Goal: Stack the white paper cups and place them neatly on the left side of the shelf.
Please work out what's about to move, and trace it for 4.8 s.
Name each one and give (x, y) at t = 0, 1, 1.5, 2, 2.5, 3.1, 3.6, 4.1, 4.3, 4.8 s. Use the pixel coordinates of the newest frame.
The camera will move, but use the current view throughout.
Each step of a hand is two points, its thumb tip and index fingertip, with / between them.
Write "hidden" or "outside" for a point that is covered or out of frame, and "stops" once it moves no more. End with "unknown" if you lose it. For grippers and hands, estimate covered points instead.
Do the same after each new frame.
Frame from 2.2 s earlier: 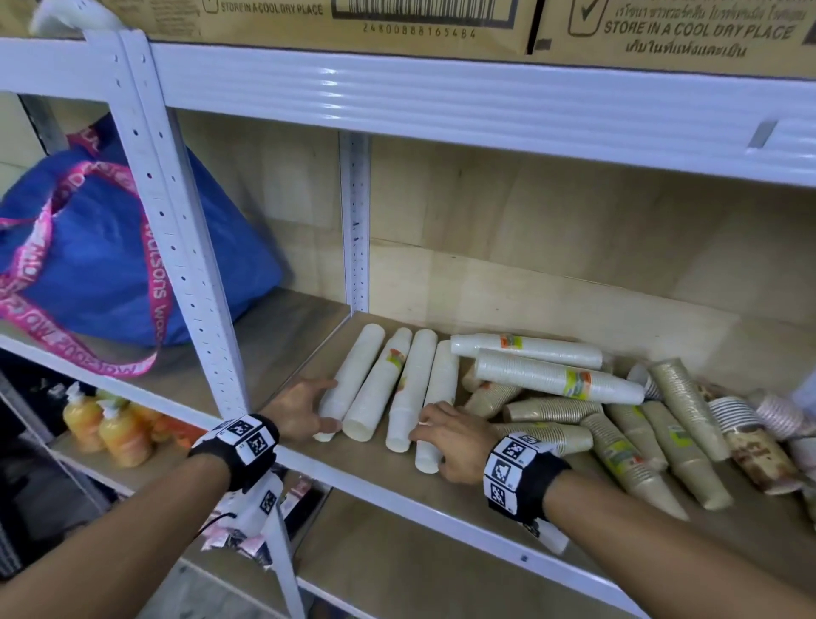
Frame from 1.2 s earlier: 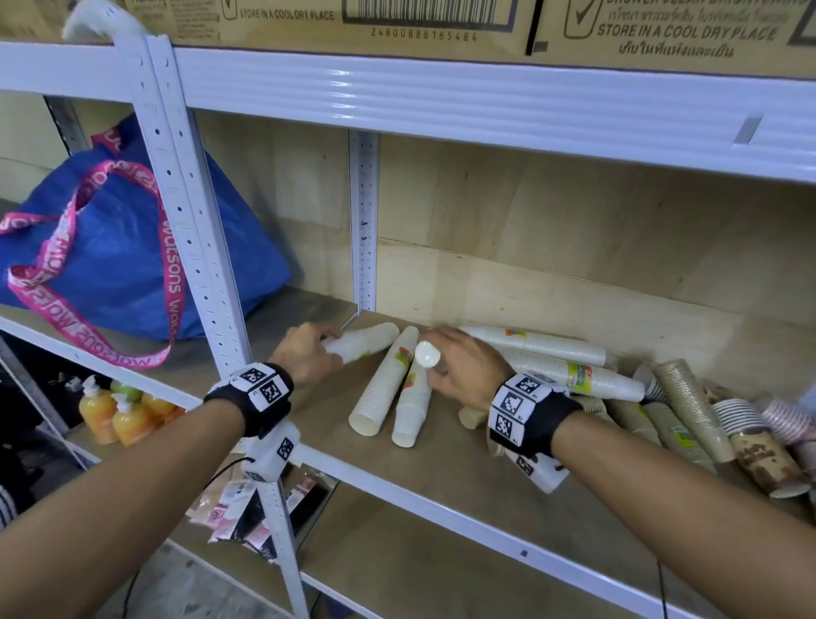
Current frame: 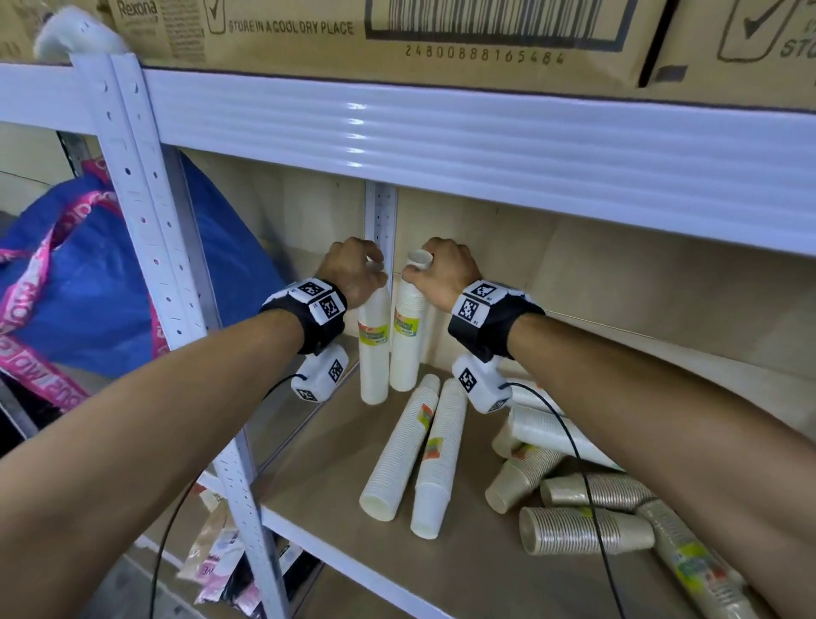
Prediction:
stack of white paper cups: (408, 324) (398, 321) (417, 374) stops
stack of white paper cups: (402, 447) (402, 447) (402, 447) (402, 447) (409, 449) (398, 437) (391, 439) (383, 368) (381, 356) (382, 386)
stack of white paper cups: (440, 456) (440, 456) (440, 456) (440, 456) (447, 459) (443, 462) (439, 457) (426, 386) (417, 373) (419, 394)
left hand: (384, 269)/(380, 261) (394, 272)/(392, 263) (399, 269)/(392, 250) (412, 387)/(402, 356) (419, 477)/(403, 426) (376, 470)/(380, 420) (375, 471)/(375, 423) (377, 434)/(374, 390) (381, 424)/(380, 387) (390, 448)/(380, 393)
right hand: (404, 268)/(419, 266) (409, 284)/(416, 273) (429, 299)/(437, 268) (462, 434)/(447, 384) (458, 506)/(433, 451) (426, 509)/(413, 461) (427, 484)/(410, 461) (413, 382)/(421, 350) (400, 355)/(414, 333) (410, 376)/(425, 356)

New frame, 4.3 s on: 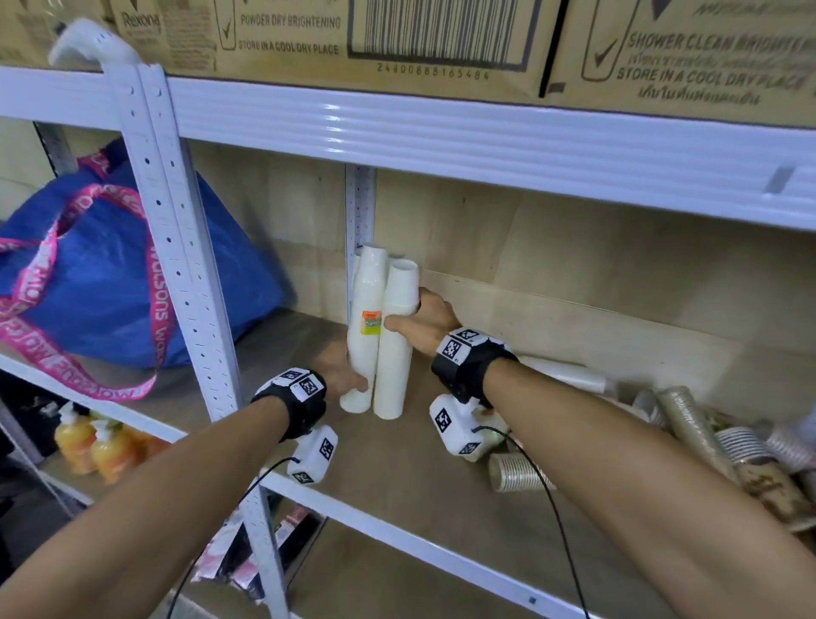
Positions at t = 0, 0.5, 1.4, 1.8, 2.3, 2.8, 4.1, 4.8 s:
stack of white paper cups: (365, 329) (366, 356) (366, 358) (370, 358) (371, 358) (372, 358) (357, 330) (370, 336)
stack of white paper cups: (396, 338) (399, 359) (401, 358) (406, 358) (405, 358) (407, 358) (386, 331) (398, 315)
left hand: (366, 388)/(364, 358) (375, 409)/(365, 364) (379, 307)/(376, 294) (385, 302)/(384, 292) (385, 302)/(385, 291) (383, 304)/(384, 293) (369, 274)/(367, 253) (490, 268)/(490, 246)
right hand: (381, 321)/(393, 305) (390, 342)/(403, 326) (389, 302)/(405, 289) (397, 301)/(407, 291) (399, 301)/(406, 290) (406, 301)/(407, 279) (394, 269)/(396, 251) (527, 272)/(535, 256)

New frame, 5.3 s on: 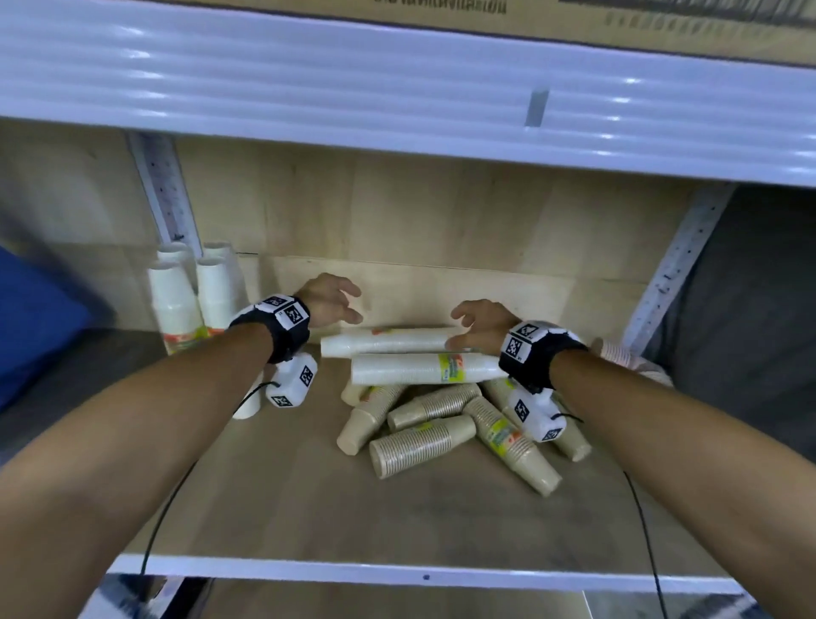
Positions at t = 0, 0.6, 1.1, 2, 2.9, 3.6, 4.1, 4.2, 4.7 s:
stack of white paper cups: (393, 341) (402, 340) (396, 332) (314, 285) (274, 367) (273, 371) (276, 374) stops
stack of white paper cups: (427, 369) (418, 368) (421, 361) (374, 332) (309, 373) (309, 369) (310, 373) (311, 375) (310, 384)
left hand: (363, 321)/(361, 298) (352, 354)/(356, 330) (352, 339)/(354, 316) (322, 229)/(318, 189) (295, 304)/(292, 270) (294, 289)/(292, 272) (296, 285)/(300, 270) stops
right hand: (444, 346)/(451, 317) (471, 381)/(464, 350) (471, 376)/(469, 345) (382, 284)/(383, 253) (306, 312)/(304, 275) (314, 292)/(315, 267) (318, 293)/(311, 273) (318, 296)/(311, 272) (314, 293)/(327, 274)

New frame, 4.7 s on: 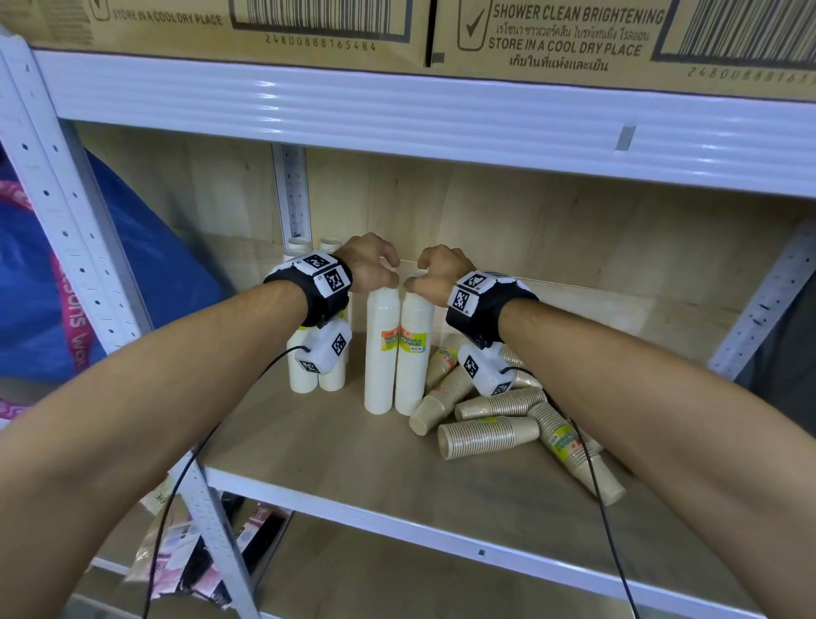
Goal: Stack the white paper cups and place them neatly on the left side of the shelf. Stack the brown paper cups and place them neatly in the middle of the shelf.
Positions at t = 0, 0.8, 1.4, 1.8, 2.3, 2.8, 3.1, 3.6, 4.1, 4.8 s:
stack of white paper cups: (381, 345) (380, 345) (326, 344) (275, 338) (267, 341) (289, 337) stops
stack of white paper cups: (413, 346) (411, 346) (367, 343) (322, 340) (313, 342) (319, 298) stops
stack of brown paper cups: (441, 402) (441, 402) (441, 402) (441, 402) (441, 402) (441, 402) (441, 402) (441, 402) (448, 395) (443, 385)
stack of brown paper cups: (488, 437) (488, 437) (488, 437) (488, 437) (488, 437) (488, 437) (488, 437) (488, 437) (481, 439) (475, 423)
left hand: (397, 279)/(399, 267) (388, 281)/(396, 272) (328, 277)/(338, 271) (286, 277)/(299, 269) (282, 271)/(294, 259) (370, 254)/(382, 243) (432, 321)/(436, 308) (440, 401)/(439, 385) (437, 428)/(437, 391) (417, 381)/(425, 360)
right hand: (409, 285)/(420, 271) (406, 287)/(411, 269) (361, 283)/(371, 267) (315, 282)/(323, 267) (302, 281)/(305, 259) (380, 304)/(378, 270) (449, 369)/(449, 334) (502, 444)/(492, 408) (505, 456)/(486, 423) (500, 427)/(489, 398)

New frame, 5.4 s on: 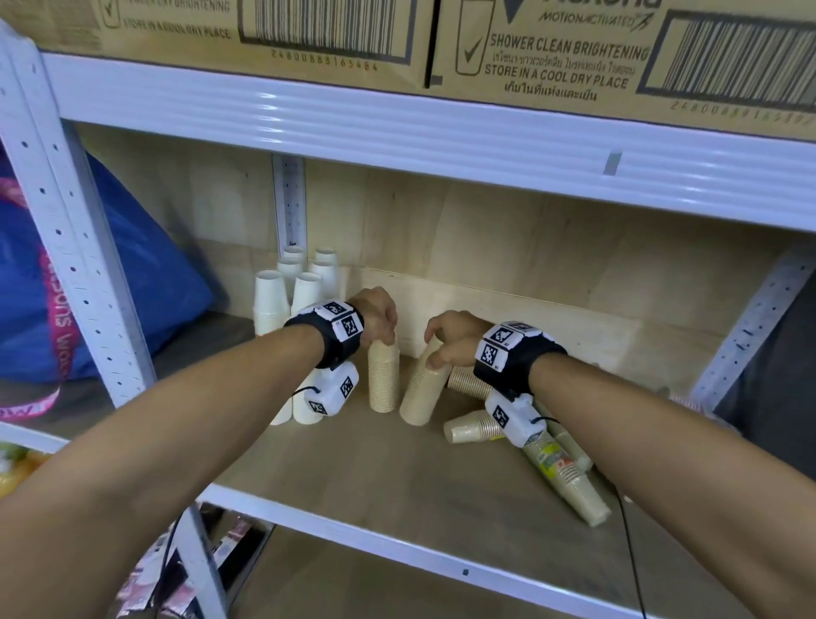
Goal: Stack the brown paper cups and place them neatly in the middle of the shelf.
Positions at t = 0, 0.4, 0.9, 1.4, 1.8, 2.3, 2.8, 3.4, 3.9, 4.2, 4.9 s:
stack of brown paper cups: (384, 373) (378, 350) (378, 349) (376, 352) (377, 351) (378, 348) (380, 346) (382, 345) (385, 338) stops
stack of brown paper cups: (426, 384) (419, 338) (409, 338) (401, 339) (402, 338) stops
left hand: (391, 340)/(394, 327) (378, 316)/(379, 305) (372, 323)/(377, 317) (377, 320)/(377, 318) (376, 316)/(374, 308) (376, 316)/(377, 308) (381, 317)/(382, 309) (381, 315)/(382, 305) (388, 306)/(391, 284) (408, 308)/(410, 287) (438, 384)/(435, 365)
right hand: (429, 364)/(427, 341) (417, 330)/(418, 304) (404, 332)/(407, 314) (393, 322)/(398, 313) (395, 322)/(395, 313) (398, 320)/(400, 317) (399, 317)/(399, 315) (396, 320)/(404, 317) (405, 320)/(416, 300) (433, 340)/(432, 318) (456, 416)/(460, 384)

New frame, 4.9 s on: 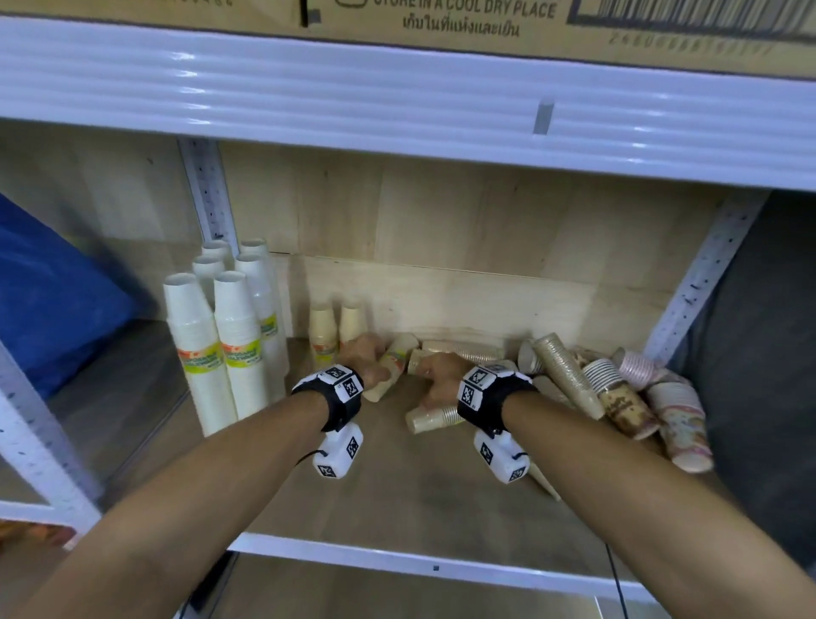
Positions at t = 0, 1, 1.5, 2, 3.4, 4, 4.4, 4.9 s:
stack of brown paper cups: (390, 366) (391, 359) (367, 364) (320, 362) (322, 371) (321, 370) (319, 371) (327, 385)
stack of brown paper cups: (442, 415) (428, 404) (418, 380) (369, 357) (354, 362) stops
left hand: (394, 375)/(391, 355) (378, 382)/(378, 356) (362, 344)/(367, 331) (328, 327)/(329, 311) (334, 323)/(328, 306) (330, 325)/(330, 306) (330, 323)/(330, 308) (371, 289)/(366, 268)
right hand: (415, 407)/(419, 371) (428, 415)/(419, 402) (401, 363)/(407, 344) (359, 344)/(370, 320) (347, 334)/(353, 312) (348, 335)/(348, 322) (345, 334)/(349, 319) (392, 319)/(402, 297)

